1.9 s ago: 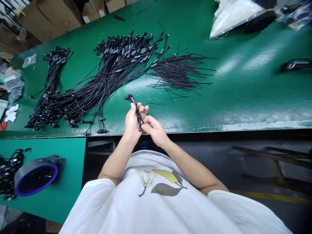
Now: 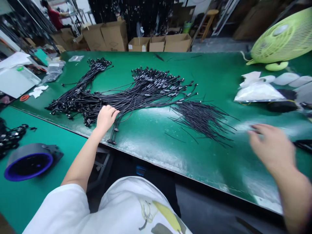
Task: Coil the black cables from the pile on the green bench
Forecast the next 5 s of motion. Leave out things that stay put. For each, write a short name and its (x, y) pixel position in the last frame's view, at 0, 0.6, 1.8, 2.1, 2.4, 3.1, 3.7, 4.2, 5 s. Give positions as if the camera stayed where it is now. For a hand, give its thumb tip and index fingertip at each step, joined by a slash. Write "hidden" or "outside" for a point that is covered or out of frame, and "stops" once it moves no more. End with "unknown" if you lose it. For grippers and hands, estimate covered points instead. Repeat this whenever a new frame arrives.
black cable: hidden (128, 86) (155, 95) (169, 117) (150, 106) (152, 110) (152, 113) (163, 135) (162, 150)
left hand: (118, 111)/(117, 111) (115, 92)/(115, 92) (121, 77)/(125, 83) (160, 126)/(166, 129) (126, 100)/(137, 99) (128, 104)/(132, 97) (125, 106)/(133, 103) (163, 144)/(165, 148) (160, 147)/(155, 158)
right hand: (244, 132)/(227, 127) (146, 92)/(146, 93) (197, 110)/(206, 109) (184, 110)/(188, 114) (211, 112)/(204, 112) (205, 138)/(198, 135) (207, 135)/(199, 131) (168, 154)/(173, 158) (172, 140)/(162, 142)

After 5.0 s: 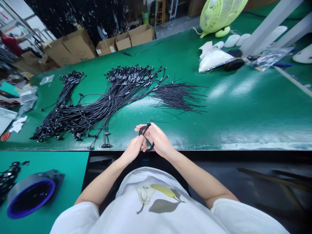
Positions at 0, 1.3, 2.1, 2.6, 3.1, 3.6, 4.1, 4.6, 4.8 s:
black cable: (146, 136) (152, 151) (156, 148) (147, 132) (149, 128) (143, 148) (146, 128) (143, 132) (135, 137)
left hand: (144, 135)/(144, 145) (153, 148)/(151, 155) (153, 146)/(152, 154) (144, 134)/(146, 139) (146, 132)/(149, 138) (148, 146)/(147, 152) (143, 136)/(147, 128) (140, 139)/(151, 143) (135, 133)/(149, 149)
right hand: (149, 124)/(145, 129) (156, 146)/(160, 149) (158, 146)/(158, 145) (183, 100)/(182, 101) (152, 137)/(150, 138) (149, 149)/(147, 148) (145, 133)/(145, 136) (148, 131)/(150, 136) (144, 141)/(145, 140)

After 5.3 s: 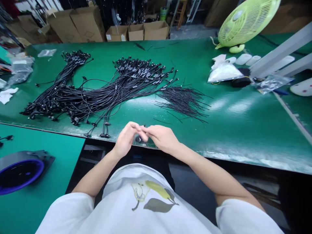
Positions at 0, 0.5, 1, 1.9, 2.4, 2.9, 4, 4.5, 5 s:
black cable: (141, 135) (148, 128) (163, 127) (162, 127) (210, 125) (278, 121) stops
black cable: hidden hidden hidden hidden hidden (97, 75) (141, 102) (143, 104) (130, 102)
left hand: (136, 129)/(141, 131) (150, 134)/(152, 129) (161, 126)/(158, 125) (161, 128)/(165, 121) (133, 108)/(136, 99) (84, 76)/(86, 77) (119, 95)/(121, 96) (122, 103)/(129, 102) (104, 103)/(111, 94)
right hand: (148, 130)/(149, 135) (148, 134)/(150, 143) (163, 137)/(163, 136) (159, 131)/(161, 125) unknown

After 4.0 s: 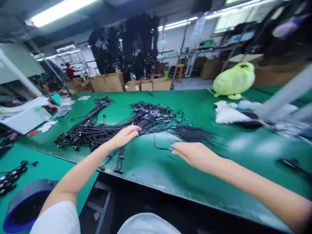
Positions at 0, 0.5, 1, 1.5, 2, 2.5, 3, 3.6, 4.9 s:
black cable: (155, 140) (158, 142) (146, 139) (173, 157) (165, 158) (168, 168) (170, 174) (173, 178) (166, 161)
left hand: (137, 132)/(138, 133) (142, 141)/(147, 140) (127, 139)/(133, 132) (168, 160)/(169, 164) (155, 151)/(159, 162) (164, 164)/(163, 179) (172, 183)/(172, 176) (172, 178)/(174, 188) (164, 162)/(162, 169)
right hand: (174, 149)/(175, 149) (199, 140)/(194, 140) (197, 148)/(193, 148) (172, 157)/(173, 152) (179, 152)/(174, 159) (179, 154)/(174, 164) (172, 160)/(164, 172) (176, 158)/(172, 176) (199, 145)/(197, 145)

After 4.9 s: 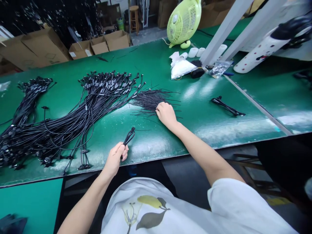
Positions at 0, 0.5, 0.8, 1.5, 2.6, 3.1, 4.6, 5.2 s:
black cable: (128, 139) (124, 143) (121, 146) (119, 159) (101, 170) (114, 158) hidden hidden
left hand: (124, 143)/(126, 149) (131, 143)/(134, 137) (128, 144)/(130, 136) (130, 150)/(130, 138) (113, 142)/(132, 152) (127, 150)/(127, 138) (65, 134)/(65, 127) (58, 153)/(66, 147)
right hand: (158, 109)/(157, 108) (135, 140)/(133, 143) (132, 148)/(135, 151) (133, 153)/(133, 154) (127, 148)/(131, 152) (127, 142)/(132, 149) unknown

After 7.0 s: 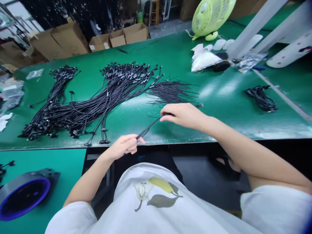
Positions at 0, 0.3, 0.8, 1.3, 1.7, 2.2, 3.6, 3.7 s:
black cable: (148, 128) (118, 116) (139, 127) (146, 132) (149, 135) (146, 148) (145, 132) (144, 131)
left hand: (134, 137)/(141, 142) (100, 119)/(106, 114) (135, 128)/(139, 134) (147, 135)/(147, 143) (147, 135)/(148, 147) (151, 141)/(152, 149) (145, 134)/(145, 140) (145, 132)/(146, 139)
right hand: (161, 118)/(163, 117) (167, 120)/(162, 119) (143, 123)/(143, 123) (150, 117)/(144, 122) (158, 114)/(150, 121) (149, 146)/(155, 143) (186, 100)/(183, 101) (188, 98)/(185, 99)

